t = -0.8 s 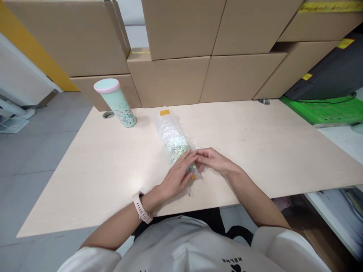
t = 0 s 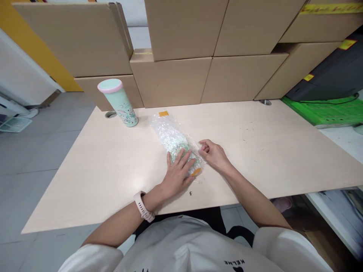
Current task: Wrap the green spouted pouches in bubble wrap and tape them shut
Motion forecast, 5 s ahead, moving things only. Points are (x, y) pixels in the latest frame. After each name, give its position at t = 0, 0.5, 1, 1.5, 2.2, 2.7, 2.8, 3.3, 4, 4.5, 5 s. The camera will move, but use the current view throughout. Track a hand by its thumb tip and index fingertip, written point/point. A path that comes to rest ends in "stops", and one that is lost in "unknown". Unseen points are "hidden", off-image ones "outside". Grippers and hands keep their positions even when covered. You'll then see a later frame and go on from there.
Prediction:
green and white spouted pouch: (183, 155) (183, 155) (190, 156) (189, 177) (185, 155) (184, 153) (184, 153) (185, 152) (186, 154) (189, 151) (188, 157)
clear bubble wrap sheet with orange tape: (177, 144) (179, 143) (188, 144) (181, 158) (186, 158) (184, 152) (184, 152) (185, 153) (197, 144) (200, 137) (203, 141)
left hand: (192, 176)/(198, 161) (192, 173)/(195, 162) (197, 180)/(199, 170) (178, 160)/(178, 141) (184, 157)/(182, 146) (186, 163)/(185, 144) (186, 164)/(185, 144) (184, 161)/(179, 146) (168, 148)/(166, 139) (194, 172)/(193, 161) (168, 143)/(178, 143)
right hand: (200, 152)/(199, 146) (200, 148)/(199, 143) (193, 157)/(191, 153) (201, 177)/(188, 168) (191, 154)/(194, 148) (185, 163)/(181, 144) (185, 163)/(181, 144) (192, 149)/(196, 146) (212, 143)/(207, 142) (232, 133)/(232, 129) (201, 157)/(187, 156)

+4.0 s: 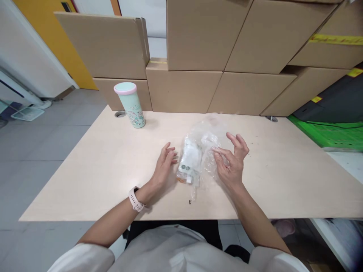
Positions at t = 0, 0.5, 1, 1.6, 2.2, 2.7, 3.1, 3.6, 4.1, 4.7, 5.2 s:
green and white spouted pouch: (190, 160) (193, 158) (192, 164) (198, 162) (172, 162) (180, 162) (180, 162) (180, 162) (197, 163) (202, 163) (203, 163)
clear bubble wrap sheet with orange tape: (201, 151) (205, 145) (208, 149) (230, 156) (220, 155) (228, 156) (228, 157) (228, 157) (237, 158) stops
left hand: (172, 152)/(172, 143) (196, 180)/(196, 168) (174, 147)/(182, 148) (181, 162)/(181, 154) (161, 146)/(158, 140) (171, 182)/(179, 156) (174, 178)/(179, 156) (171, 155)/(166, 143) (194, 183)/(200, 164) (196, 195)/(207, 180) (194, 193)/(206, 178)
right hand: (217, 152)/(212, 151) (238, 145)/(238, 140) (206, 165)/(191, 163) (210, 154)/(208, 158) (185, 187)/(177, 168) (197, 173)/(193, 174) (196, 170)/(191, 167) (192, 175)/(186, 167) (200, 167)/(196, 173) (215, 154)/(214, 159) (209, 157)/(216, 162)

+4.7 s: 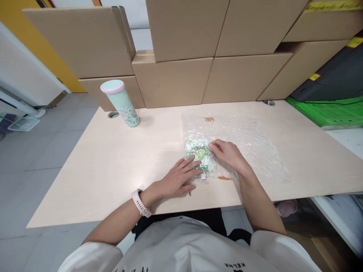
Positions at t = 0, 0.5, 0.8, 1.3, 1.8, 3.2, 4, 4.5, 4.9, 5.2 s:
green and white spouted pouch: (199, 156) (200, 155) (201, 156) (199, 156) (197, 156) (198, 158) (193, 161) (195, 166) (196, 164) (195, 163)
clear bubble wrap sheet with orange tape: (233, 146) (233, 146) (234, 146) (233, 146) (231, 147) (201, 145) (198, 147) (188, 152) (191, 153) (191, 153)
left hand: (195, 187)/(205, 172) (194, 186)/(204, 170) (192, 181)/(200, 164) (191, 181)/(199, 166) (193, 175)/(194, 156) (200, 188)/(210, 169) (189, 172)/(184, 154) (191, 178)/(196, 162) (197, 186)/(206, 172) (197, 186)/(208, 172)
right hand: (211, 145)/(211, 150) (206, 149)/(213, 153) (210, 149)/(216, 151) (213, 151)/(212, 146) (212, 151)/(210, 153) (202, 145)/(200, 148) (199, 150)/(204, 157) (193, 162)/(193, 167) (210, 144)/(208, 147) (206, 147)/(211, 153)

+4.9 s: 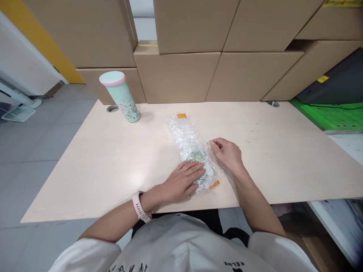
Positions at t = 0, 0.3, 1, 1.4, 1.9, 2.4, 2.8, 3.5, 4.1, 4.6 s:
green and white spouted pouch: (197, 163) (196, 163) (194, 163) (193, 163) (195, 165) (196, 172) (191, 154) (183, 150) (185, 151) (186, 152)
clear bubble wrap sheet with orange tape: (192, 152) (192, 152) (191, 152) (190, 152) (185, 147) (196, 174) (191, 158) (184, 153) (185, 154) (191, 153)
left hand: (197, 186)/(207, 172) (197, 186)/(209, 172) (195, 185)/(208, 172) (194, 184)/(206, 176) (175, 160)/(187, 145) (178, 172)/(188, 147) (189, 162)/(188, 150) (180, 155)/(172, 134) (181, 156)/(185, 141) (178, 152)/(177, 142)
right hand: (212, 144)/(209, 147) (208, 146)/(213, 153) (205, 160)/(197, 160) (205, 152)/(212, 159) (199, 161)/(198, 153) (204, 170)/(198, 153) (195, 154)/(203, 150) (192, 156)/(193, 136) (186, 158)/(186, 142) (200, 147)/(202, 148)

